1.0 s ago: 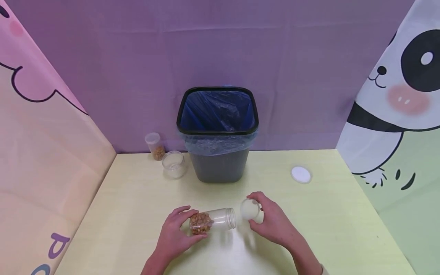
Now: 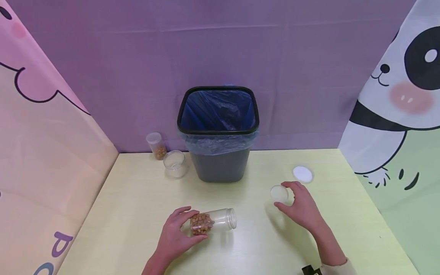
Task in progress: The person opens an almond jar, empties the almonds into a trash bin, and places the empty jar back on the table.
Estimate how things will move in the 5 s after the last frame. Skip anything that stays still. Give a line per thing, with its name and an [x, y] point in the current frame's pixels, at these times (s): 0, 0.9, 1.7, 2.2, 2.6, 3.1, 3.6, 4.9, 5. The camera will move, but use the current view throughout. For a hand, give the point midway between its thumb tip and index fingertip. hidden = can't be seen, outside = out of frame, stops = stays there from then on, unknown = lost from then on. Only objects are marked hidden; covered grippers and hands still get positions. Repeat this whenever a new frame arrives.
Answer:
translucent round jar lid: [279, 194] [311, 187] [320, 185] [321, 187] [321, 187] [320, 188] [321, 186] hidden hidden
right hand: [271, 193] [302, 185] [312, 184] [313, 185] [311, 186] [311, 187] [310, 183] [274, 129] [272, 127]

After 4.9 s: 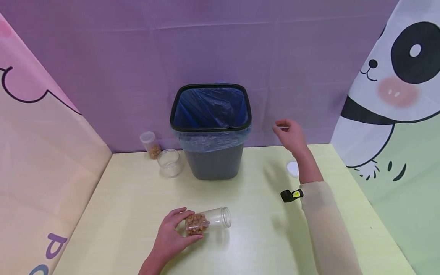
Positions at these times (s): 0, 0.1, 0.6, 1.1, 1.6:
large clear almond jar: [208, 221] [207, 221] [209, 222] [205, 220] [196, 217]
left hand: [193, 224] [193, 224] [194, 225] [191, 223] [182, 220]
right hand: [267, 126] [265, 123] [255, 112] [243, 107] [239, 107]

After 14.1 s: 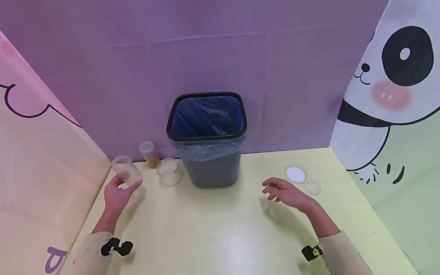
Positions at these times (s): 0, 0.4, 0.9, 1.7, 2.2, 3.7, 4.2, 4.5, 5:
large clear almond jar: [127, 172] [129, 174] [133, 173] [129, 179] [119, 181] [115, 183] stops
left hand: [132, 176] [133, 178] [136, 179] [132, 183] [121, 186] [120, 195] [142, 180] [139, 170] [140, 161]
right hand: [258, 186] [258, 190] [259, 194] [259, 197] [258, 199] [258, 196] [239, 200] [231, 204] [213, 218]

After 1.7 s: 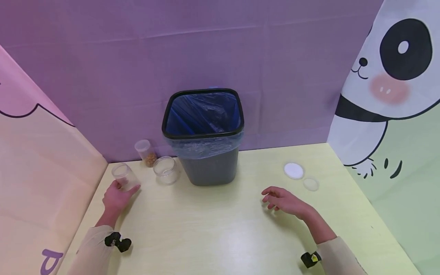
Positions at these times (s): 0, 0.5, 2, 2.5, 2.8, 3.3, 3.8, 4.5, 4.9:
large clear almond jar: [126, 178] [116, 181] [111, 183] stops
left hand: [129, 183] [118, 186] [117, 195] [138, 179] [135, 169] [136, 160] [137, 159] [145, 156] [146, 156]
right hand: [257, 195] [256, 196] [257, 194] [237, 198] [229, 202] [211, 216] [188, 228] [191, 226] [196, 226]

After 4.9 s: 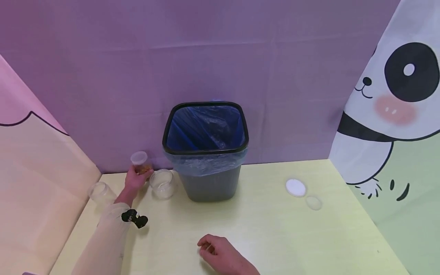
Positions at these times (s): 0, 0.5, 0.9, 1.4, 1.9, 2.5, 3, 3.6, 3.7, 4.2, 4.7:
small lidded jar of nuts: [142, 164] [138, 167] [130, 180] [138, 204] [170, 217] [191, 224] [197, 229] [200, 235] [200, 235] [205, 236] [208, 234]
left hand: [143, 167] [140, 168] [133, 182] [140, 205] [169, 218] [188, 224] [192, 229] [194, 235] [194, 235] [197, 236] [198, 232]
right hand: [194, 245] [208, 242] [228, 235] [237, 232] [235, 225] [222, 218] [218, 225] [212, 230] [211, 231] [208, 230] [210, 228]

